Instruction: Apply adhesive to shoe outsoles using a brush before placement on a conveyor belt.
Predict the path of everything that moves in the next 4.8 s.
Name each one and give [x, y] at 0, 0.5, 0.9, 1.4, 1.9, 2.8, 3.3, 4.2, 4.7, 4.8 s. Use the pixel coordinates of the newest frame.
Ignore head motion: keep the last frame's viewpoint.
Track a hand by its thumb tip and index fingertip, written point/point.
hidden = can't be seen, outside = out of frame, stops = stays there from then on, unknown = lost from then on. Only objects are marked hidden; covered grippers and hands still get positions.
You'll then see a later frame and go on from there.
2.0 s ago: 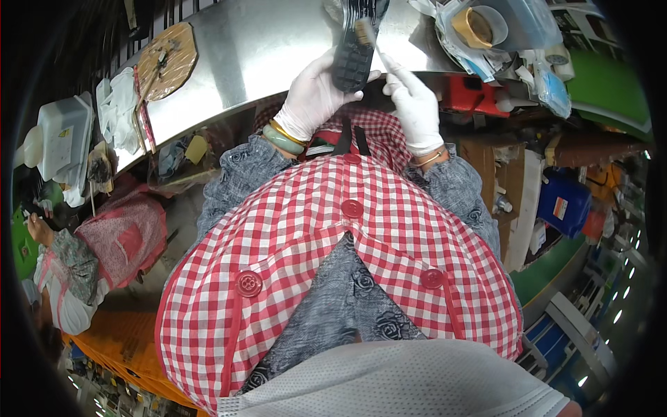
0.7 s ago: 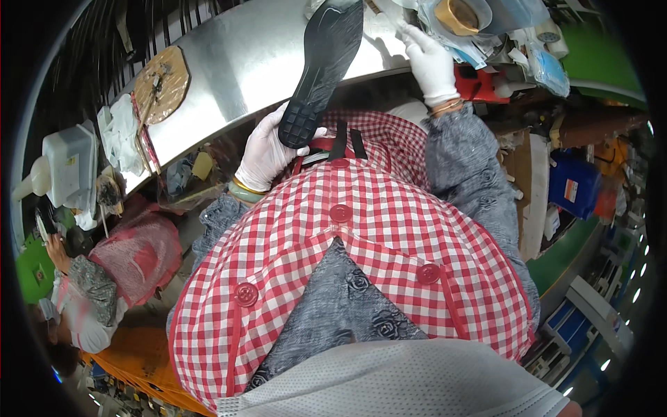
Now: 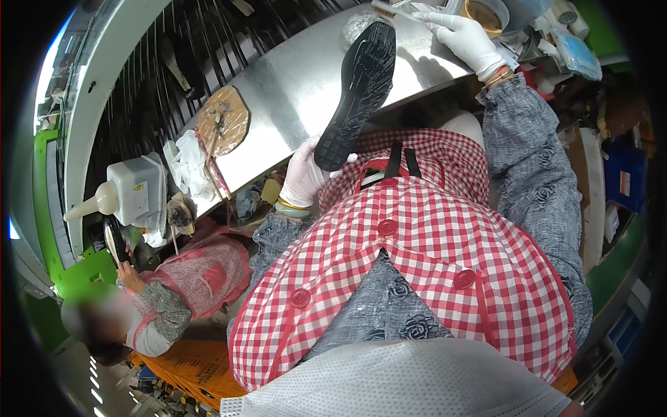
black shoe outsole: [357, 94] [374, 82] [379, 78] [373, 61] [366, 67] [343, 64] [344, 67] [332, 70] [337, 71] [339, 69]
white-handled glue brush: [401, 14] [378, 26] [372, 74] [393, 66] [383, 94] [391, 58] [360, 107] [389, 67] [347, 121] [357, 97]
left hand: [315, 136]/[338, 128] [350, 125]/[372, 112] [362, 119]/[379, 101] [355, 91]/[372, 72] [346, 88]/[361, 70] [321, 84]/[341, 62] [315, 85]/[340, 67] [307, 80]/[324, 63] [312, 84]/[334, 68] [309, 83]/[333, 66]
right hand: [432, 33]/[419, 22] [416, 44]/[393, 26] [417, 74]/[390, 56] [428, 85]/[410, 69] [429, 109]/[412, 94] [424, 88]/[416, 70] [417, 116]/[393, 98] [413, 104]/[404, 84] [409, 115]/[379, 104] [415, 110]/[385, 97]

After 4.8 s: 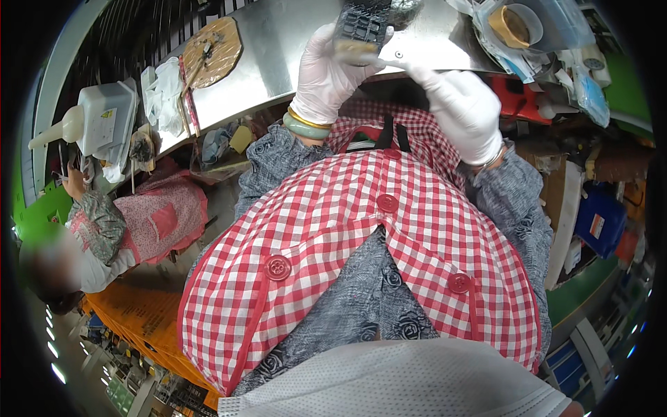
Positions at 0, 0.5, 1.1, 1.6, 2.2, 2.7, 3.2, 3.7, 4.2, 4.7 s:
black shoe outsole: [365, 23] [352, 23] [119, 28] hidden hidden hidden hidden hidden hidden hidden
white-handled glue brush: [375, 57] [390, 66] [498, 20] outside outside outside outside outside outside outside
left hand: [324, 29]/[356, 20] [320, 26]/[354, 18] [224, 62]/[265, 21] unknown
right hand: [432, 89]/[409, 65] [447, 91]/[425, 68] [487, 51]/[502, 28] [428, 11]/outside [434, 22]/[432, 13] [432, 20]/[431, 8] [437, 24]/[436, 7] [431, 25]/[429, 12] [430, 24]/[424, 18] [425, 21]/[426, 4]

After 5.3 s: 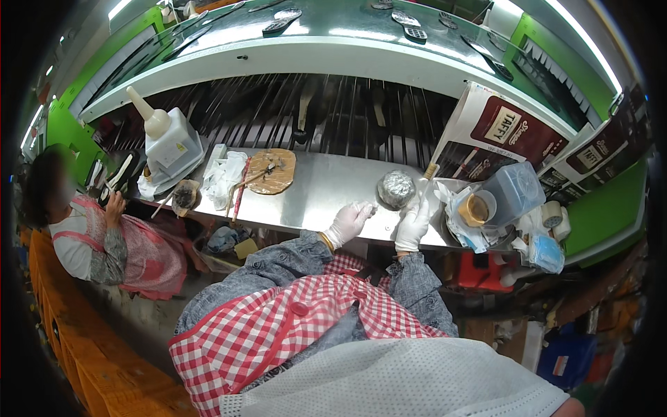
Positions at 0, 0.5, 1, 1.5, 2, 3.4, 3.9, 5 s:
left hand: [370, 207]/[373, 210] [372, 215]/[374, 211] [373, 216]/[375, 211] stops

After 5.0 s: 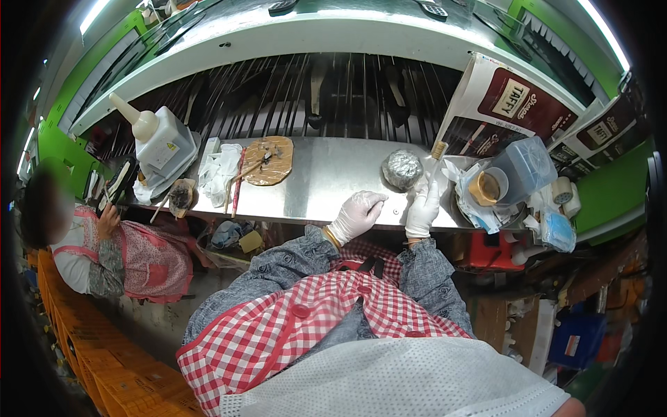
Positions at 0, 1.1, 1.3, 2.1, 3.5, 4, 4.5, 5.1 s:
white-handled glue brush: [435, 165] [435, 165] [435, 166] [434, 166] [467, 179] [462, 178] [456, 175] [451, 173]
right hand: [425, 186]/[426, 173] [425, 187]/[427, 173] [425, 187]/[426, 173] [426, 187]/[427, 172] [452, 195]/[451, 192] [448, 192]/[447, 189] [440, 191]/[438, 185] [435, 189]/[431, 185]

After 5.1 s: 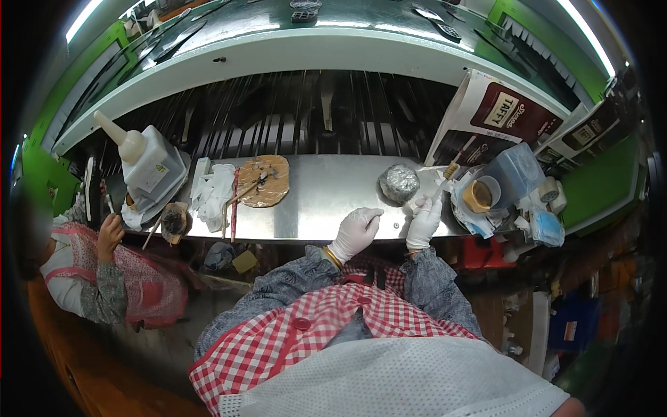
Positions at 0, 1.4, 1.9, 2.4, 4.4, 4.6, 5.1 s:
black shoe outsole: [179, 42] [179, 42] [179, 42] [179, 42] [179, 42] [205, 30] [202, 39]
left hand: [377, 219]/[380, 212] [377, 220]/[380, 213] [377, 220]/[380, 213] [377, 220]/[381, 214] [227, 35]/[226, 27] [195, 42]/[185, 44] [190, 40]/[177, 47]

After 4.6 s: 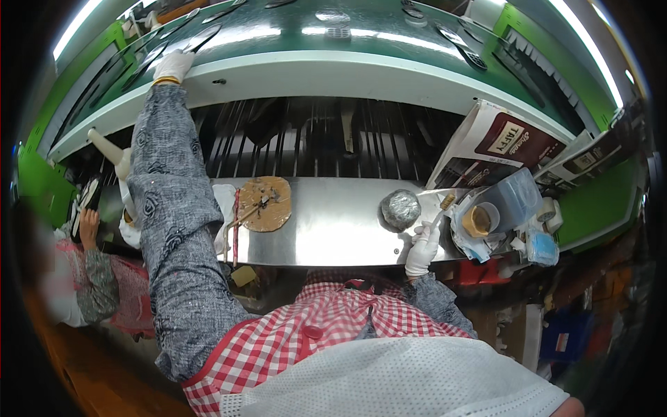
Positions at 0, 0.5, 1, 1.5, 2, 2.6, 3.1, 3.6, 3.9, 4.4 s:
white-handled glue brush: [440, 213] [439, 212] [446, 214] [489, 233] [490, 231] [482, 231] [483, 236] [475, 246] [473, 257] [473, 257]
black shoe outsole: [200, 40] [198, 49] [275, 90] [386, 217] [386, 224] [391, 220] [391, 213] [388, 210] [386, 207] [372, 205]
left hand: [190, 53]/[179, 55] [185, 50]/[171, 57] [262, 149]/[259, 127] [362, 248]/[360, 228] [347, 241]/[367, 243] [355, 235]/[374, 236] [358, 226]/[377, 228] [353, 223]/[373, 223] [352, 217]/[372, 218] [339, 216]/[359, 217]
right hand: [428, 228]/[424, 221] [425, 229]/[422, 222] [426, 223]/[421, 221] [493, 235]/[492, 224] [495, 233]/[493, 222] [487, 238]/[486, 228] [488, 243]/[495, 226] [480, 232]/[485, 214] [436, 236]/[436, 226] [443, 240]/[431, 234]

